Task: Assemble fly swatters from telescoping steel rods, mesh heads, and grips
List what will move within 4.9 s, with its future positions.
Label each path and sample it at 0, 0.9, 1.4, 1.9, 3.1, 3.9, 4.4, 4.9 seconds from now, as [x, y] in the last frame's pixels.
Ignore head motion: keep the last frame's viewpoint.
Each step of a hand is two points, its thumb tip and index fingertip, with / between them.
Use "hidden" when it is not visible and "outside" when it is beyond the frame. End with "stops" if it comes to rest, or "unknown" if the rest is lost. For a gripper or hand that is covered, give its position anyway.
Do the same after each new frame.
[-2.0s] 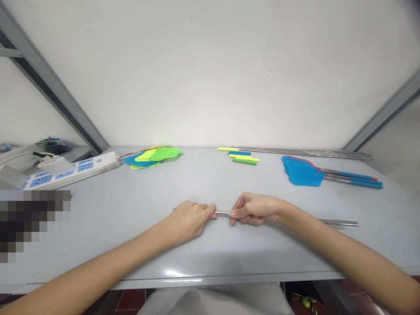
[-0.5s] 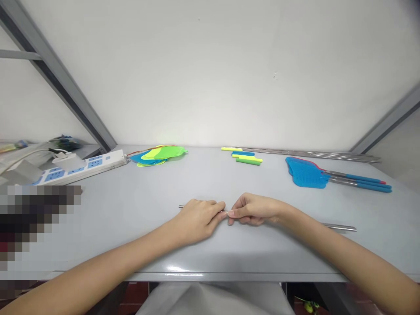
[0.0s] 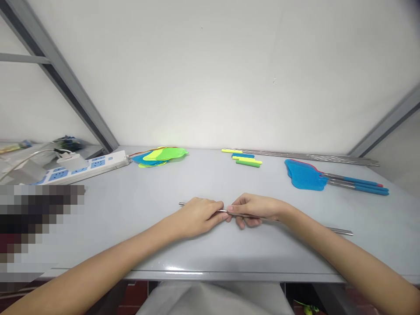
telescoping steel rod: [257, 217] [237, 196] [235, 198] [233, 197] [234, 197] [233, 199] [232, 201] [231, 202]
left hand: [226, 214]/[218, 220] [214, 199]/[204, 207] [214, 200]/[206, 206] [214, 200]/[206, 205] [214, 199]/[206, 205] [212, 203]/[205, 207] [212, 205]/[204, 209] [213, 206]/[204, 211]
right hand: [230, 209]/[230, 224] [256, 194]/[261, 204] [246, 199]/[256, 207] [246, 198]/[255, 207] [246, 198]/[254, 206] [243, 202]/[251, 209] [241, 203]/[249, 210] [239, 206]/[247, 212]

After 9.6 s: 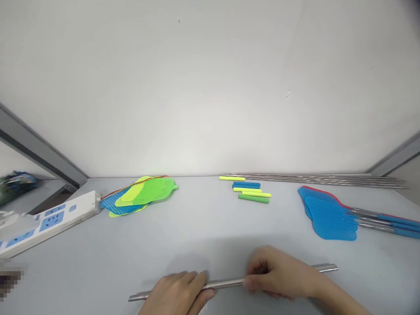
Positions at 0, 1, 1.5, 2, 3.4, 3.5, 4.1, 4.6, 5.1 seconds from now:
telescoping steel rod: [234, 283] [236, 285] [235, 271] [244, 255] [248, 268] [247, 268] [251, 271] [248, 280] [246, 285]
left hand: [210, 288]/[204, 297] [210, 292]/[201, 306] [202, 270]/[194, 278] [215, 256]/[207, 262] [215, 267]/[210, 274] [216, 267]/[210, 275] [219, 267]/[212, 271] [219, 279]/[211, 283] [220, 284]/[210, 287]
right hand: [249, 284]/[254, 297] [249, 286]/[257, 298] [244, 275]/[248, 290] [239, 260]/[241, 273] [235, 272]/[243, 287] [236, 273]/[243, 287] [237, 277]/[239, 284] [238, 286]/[240, 293] [240, 285]/[247, 299]

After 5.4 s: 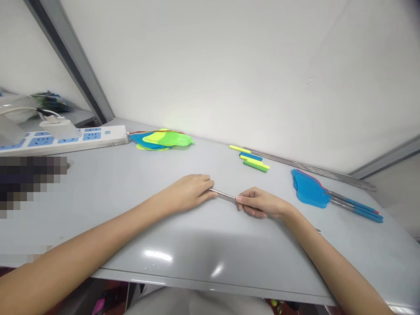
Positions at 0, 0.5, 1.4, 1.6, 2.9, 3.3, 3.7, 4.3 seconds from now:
telescoping steel rod: [241, 202] [240, 200] [245, 205] [249, 209] [252, 220] [254, 220] [253, 217] [249, 215]
left hand: [218, 194]/[208, 196] [214, 191]/[202, 194] [214, 197]/[203, 199] [216, 204]/[205, 205] [223, 218]/[210, 216] [223, 212]/[209, 213] [224, 208]/[209, 212] [214, 190]/[201, 199]
right hand: [240, 199]/[241, 212] [240, 198]/[241, 210] [242, 206]/[244, 215] [243, 213]/[246, 220] [241, 220]/[245, 231] [240, 217]/[241, 228] [240, 213]/[238, 226] [242, 213]/[238, 225]

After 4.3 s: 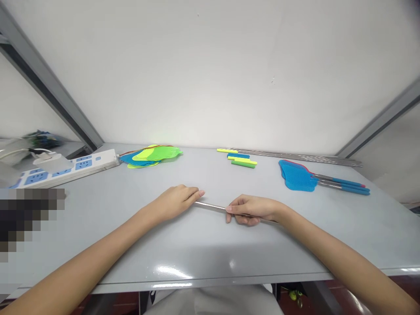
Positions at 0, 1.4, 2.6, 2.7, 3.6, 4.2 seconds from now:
telescoping steel rod: [238, 212] [231, 195] [233, 201] [233, 201] [223, 194] [217, 167]
left hand: [202, 194]/[193, 205] [195, 193]/[184, 200] [204, 208]/[194, 212] [205, 208]/[195, 212] [195, 194]/[185, 203] [178, 173]/[166, 185]
right hand: [229, 210]/[229, 223] [244, 195]/[250, 206] [246, 200]/[251, 208] [246, 201]/[250, 209] [245, 193]/[244, 204] [279, 153]/[271, 157]

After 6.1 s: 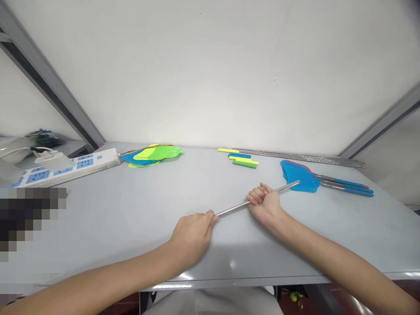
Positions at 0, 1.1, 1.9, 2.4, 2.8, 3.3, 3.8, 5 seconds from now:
telescoping steel rod: [243, 205] [240, 198] [236, 198] [234, 195] stops
left hand: [216, 217]/[210, 228] [210, 197]/[215, 222] [214, 207]/[212, 224] [207, 208]/[205, 221] [207, 208]/[205, 220] [206, 207]/[205, 220] [207, 208]/[206, 221] [207, 206]/[201, 219]
right hand: [261, 184]/[267, 195] [258, 178]/[266, 186] [255, 175]/[261, 184] [254, 173]/[258, 185] stops

